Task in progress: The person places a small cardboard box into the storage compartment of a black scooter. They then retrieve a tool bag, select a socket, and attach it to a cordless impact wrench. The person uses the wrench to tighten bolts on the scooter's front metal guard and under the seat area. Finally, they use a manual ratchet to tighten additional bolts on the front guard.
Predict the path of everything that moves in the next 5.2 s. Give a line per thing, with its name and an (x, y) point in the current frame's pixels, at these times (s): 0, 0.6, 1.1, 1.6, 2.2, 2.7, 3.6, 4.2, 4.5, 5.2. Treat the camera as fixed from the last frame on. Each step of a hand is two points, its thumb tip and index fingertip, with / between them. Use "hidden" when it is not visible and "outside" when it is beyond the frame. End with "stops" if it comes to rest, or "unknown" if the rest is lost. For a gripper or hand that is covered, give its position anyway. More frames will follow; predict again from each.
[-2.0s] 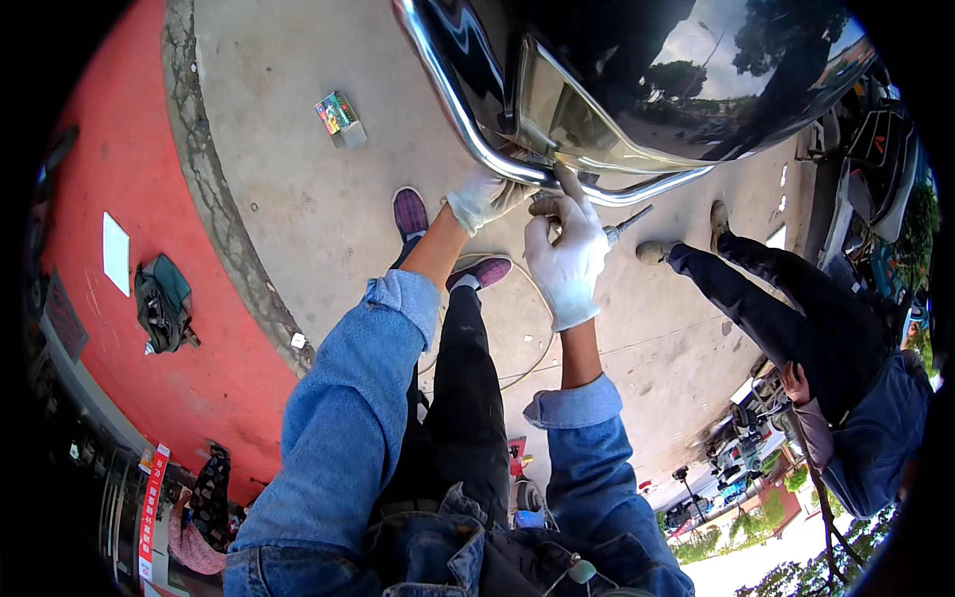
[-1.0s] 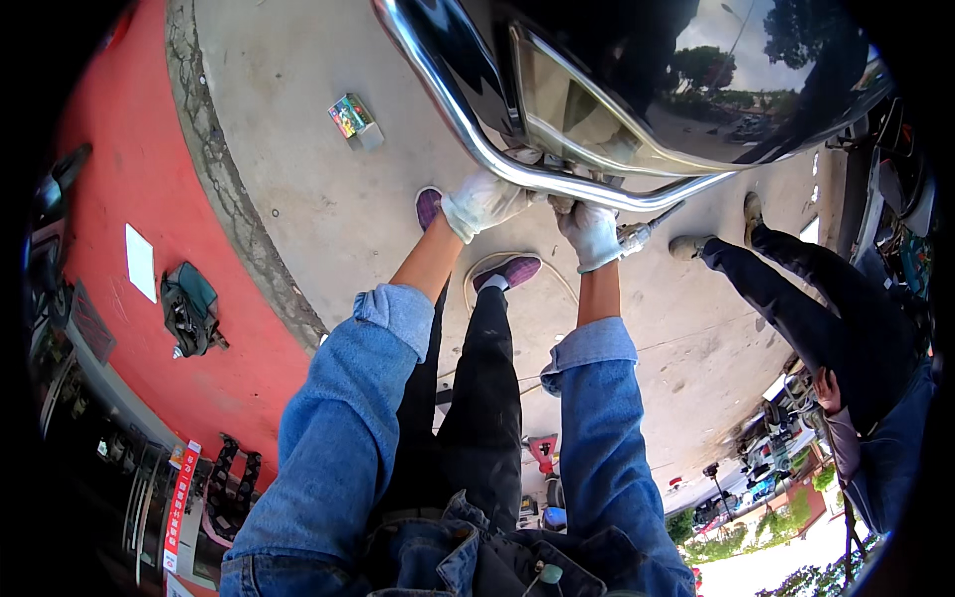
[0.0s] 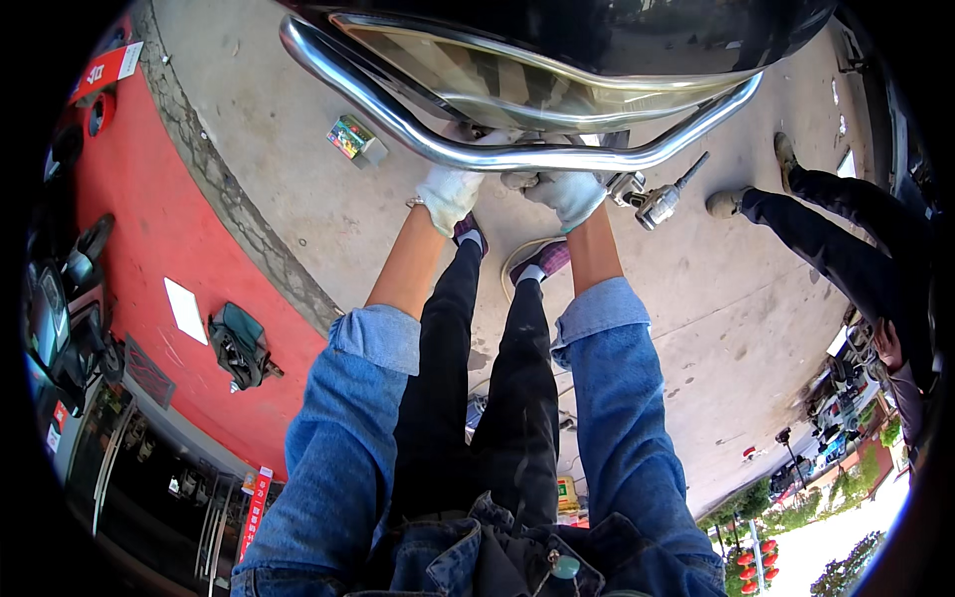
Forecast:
left hand: (513, 153)/(507, 131) (502, 134)/(506, 129) (502, 136)/(506, 127) (498, 133)/(501, 118) (505, 133)/(506, 134) (505, 135)/(509, 134) (502, 136)/(503, 132) (510, 161)/(508, 138) (343, 92)/(392, 80) (383, 78)/(411, 105)
right hand: (521, 153)/(514, 153) (540, 115)/(517, 135) (492, 173)/(494, 138) (491, 170)/(499, 147) (499, 164)/(503, 144) (504, 160)/(498, 139) (501, 157)/(498, 139) (600, 182)/(587, 181) (714, 104)/(673, 105) (641, 178)/(655, 158)

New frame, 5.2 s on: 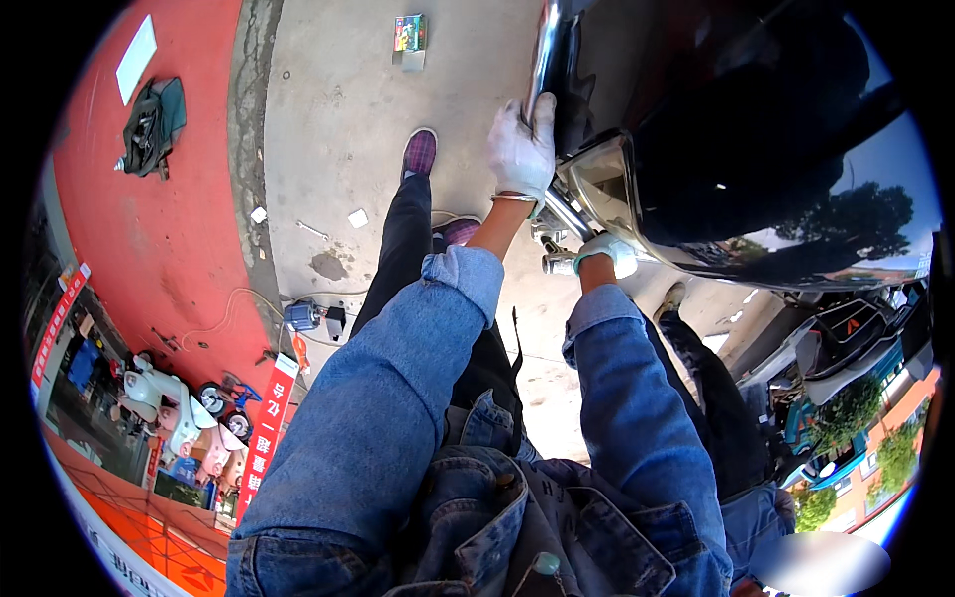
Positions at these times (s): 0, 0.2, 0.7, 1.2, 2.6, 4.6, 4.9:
left hand: (544, 95)/(527, 113) (554, 92)/(532, 114) (488, 128)/(493, 136) (600, 231)/(610, 228) (567, 177)/(574, 175) (398, 303)/(413, 290) (291, 380)/(290, 361)
right hand: (583, 251)/(599, 247) (585, 258)/(597, 251) (625, 214)/(615, 223) (669, 257)/(675, 252) (676, 234)/(683, 233) (562, 328)/(560, 305) (466, 338)/(463, 319)

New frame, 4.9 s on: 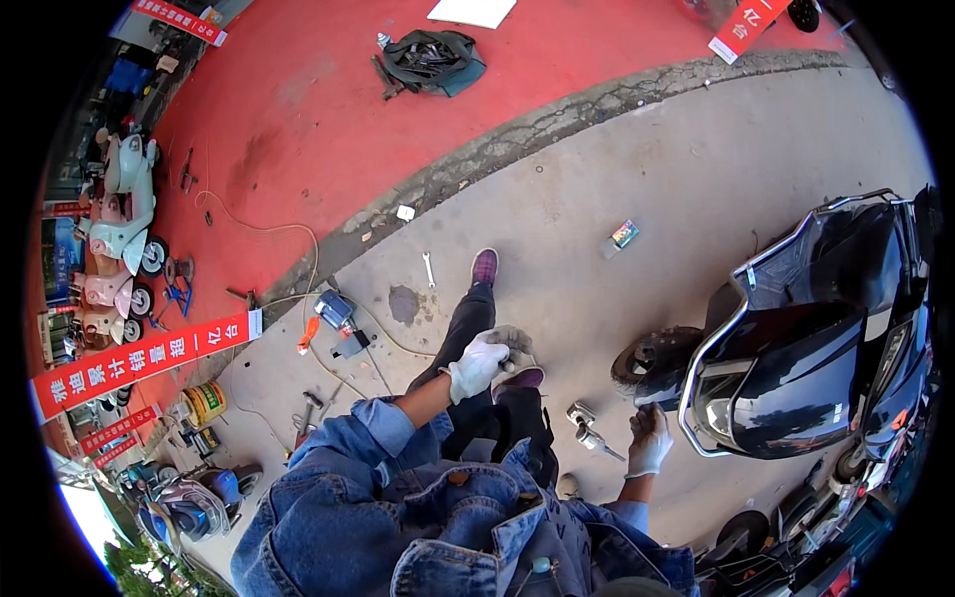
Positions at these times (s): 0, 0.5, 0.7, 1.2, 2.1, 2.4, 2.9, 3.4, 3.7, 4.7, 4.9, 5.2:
dark green canvas tool bag: (433, 63) (433, 63) (433, 63) (432, 66) (441, 85) (438, 80) (440, 79) (438, 77) (437, 79) (433, 74) (432, 69) (434, 54)
left hand: (510, 352)/(525, 340) (342, 137)/(358, 139) (339, 84)/(350, 86) (386, 62)/(394, 61) (407, 80)/(409, 77) (405, 81)/(408, 78) (407, 79)/(410, 78) (408, 77)/(412, 76) (407, 80)/(411, 79) (405, 83)/(409, 80) (405, 78)/(409, 77) (409, 72)/(414, 70)
right hand: (659, 408)/(653, 401) (449, 130)/(448, 135) (425, 95)/(426, 99) (453, 52)/(453, 53) (445, 62)/(446, 64) (432, 76)/(434, 73) (460, 59)/(460, 57) (438, 59)/(446, 56) (425, 77)/(439, 69) (450, 67)/(450, 64) (468, 52)/(470, 52) (465, 39)/(471, 36)

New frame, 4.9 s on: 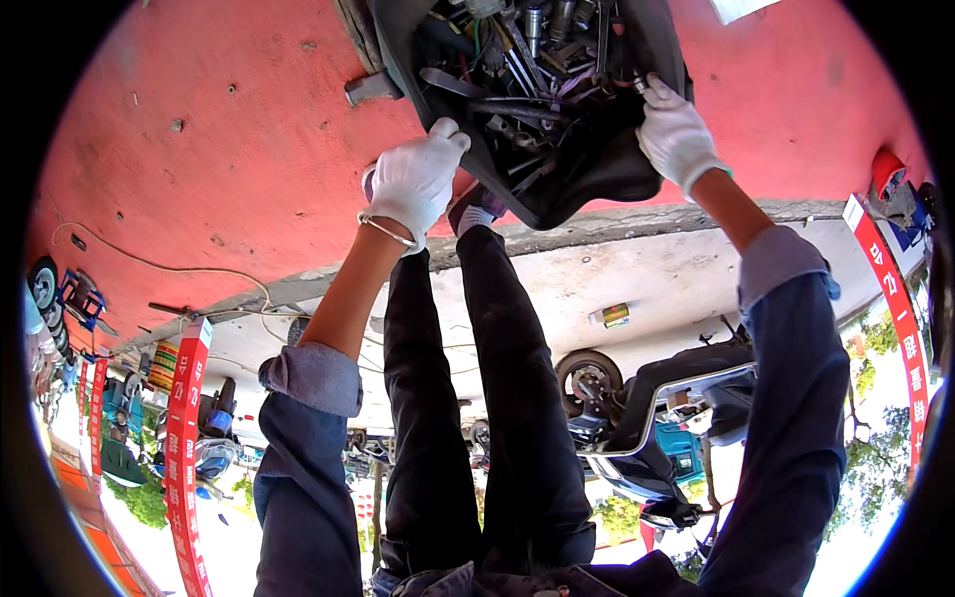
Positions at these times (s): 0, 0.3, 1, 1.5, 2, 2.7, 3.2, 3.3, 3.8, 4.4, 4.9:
Y-shaped metal socket wrench: hidden hidden hidden hidden (578, 105) (589, 117) (568, 126) (553, 121) (662, 356) (545, 538) (464, 512)
dark green canvas tool bag: (534, 87) (576, 80) (537, 85) (528, 89) (555, 71) (556, 63) stops
left hand: (456, 160)/(467, 146) (477, 148)/(491, 134) (453, 164)/(462, 152) (447, 169)/(463, 151) (439, 225)/(450, 217) (549, 147)/(523, 170) (498, 150)/(483, 179) (471, 161)/(464, 192) (575, 432)/(544, 425) (546, 556)/(552, 545) (476, 488)/(480, 484)
right hand: (658, 129)/(660, 120) (688, 143)/(705, 158) (593, 94)/(589, 83) (583, 86)/(583, 81) (629, 106)/(630, 105) (640, 117)/(632, 101) (668, 148)/(673, 110) (680, 174)/(689, 139) (683, 330)/(650, 304) (557, 534)/(558, 532) (469, 513)/(469, 508)

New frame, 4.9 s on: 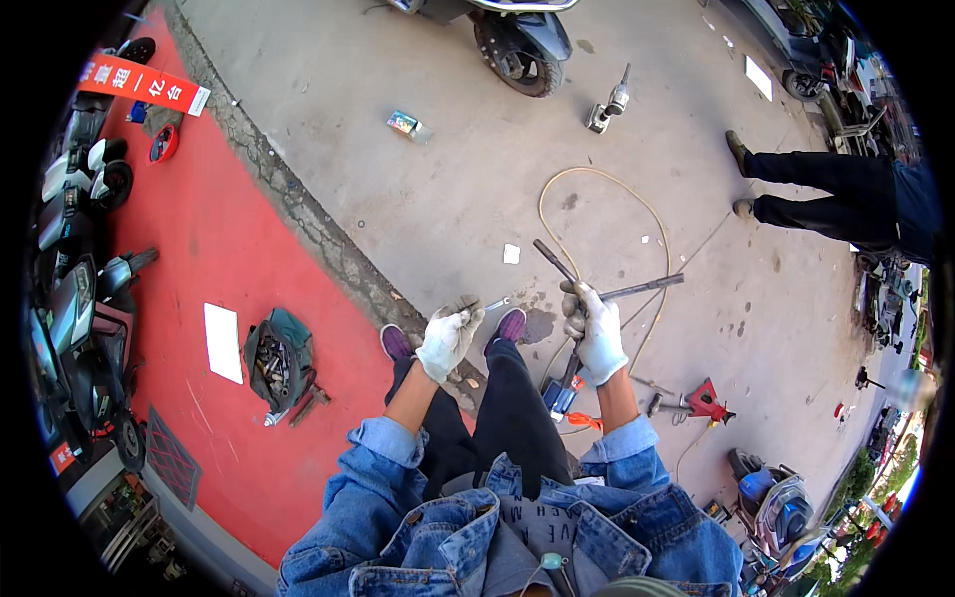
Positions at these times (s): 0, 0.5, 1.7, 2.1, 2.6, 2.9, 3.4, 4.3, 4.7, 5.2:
Y-shaped metal socket wrench: (588, 296) (704, 200) (645, 113) (649, 66) (635, 25) (595, 7) outside (595, 79) (533, 82) (517, 63)
left hand: (462, 313)/(469, 301) (543, 180)/(543, 185) (551, 148)/(544, 153) (645, 76)/(651, 86) (516, 14)/(506, 25) outside/(477, 15) (481, 1)/(482, 13) (524, 28)/(517, 31) (506, 17)/(508, 18) (516, 11)/(513, 13)
right hand: (580, 287)/(564, 290) (706, 178)/(686, 183) (644, 103)/(634, 102) (650, 53)/(637, 52) (621, 14)/(613, 24) outside outside (596, 63)/(585, 66) (542, 72)/(536, 68) (528, 54)/(522, 54)

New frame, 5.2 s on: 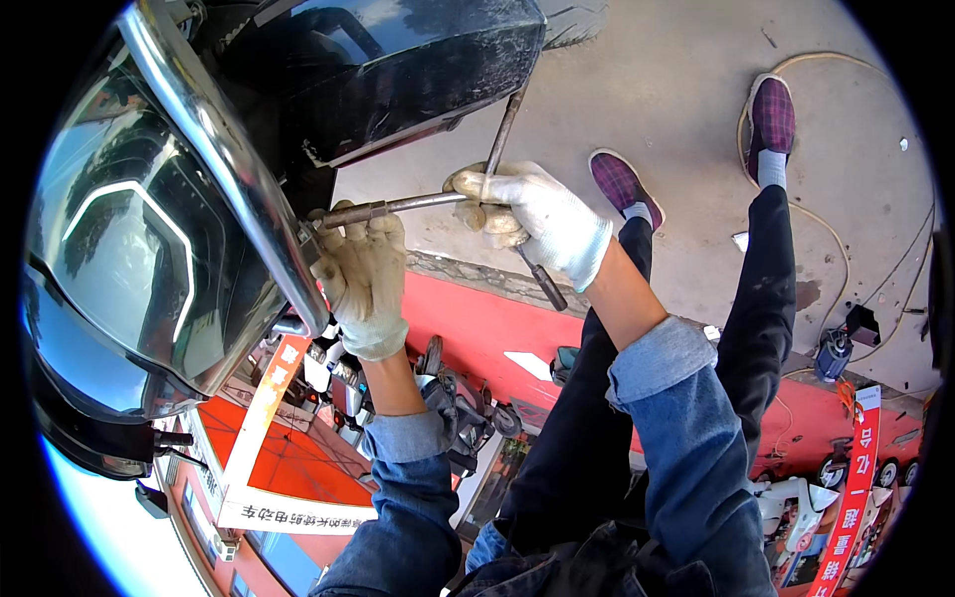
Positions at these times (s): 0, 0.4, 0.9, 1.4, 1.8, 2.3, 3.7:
Y-shaped metal socket wrench: (485, 194) (461, 167) (541, 197) (684, 216) (678, 141) (670, 146) (670, 146)
left hand: (312, 266)/(317, 216) (318, 267)/(319, 210) (317, 258)/(325, 209) (327, 255)/(340, 213) (323, 238)/(343, 191) (379, 183)/(379, 146) (681, 484)/(688, 472)
right hand: (466, 175)/(460, 194) (446, 151)/(445, 169) (521, 178)/(516, 197) (640, 218)/(642, 229) (654, 149)/(666, 158) (695, 170)/(696, 166) (343, 226)/(293, 208)

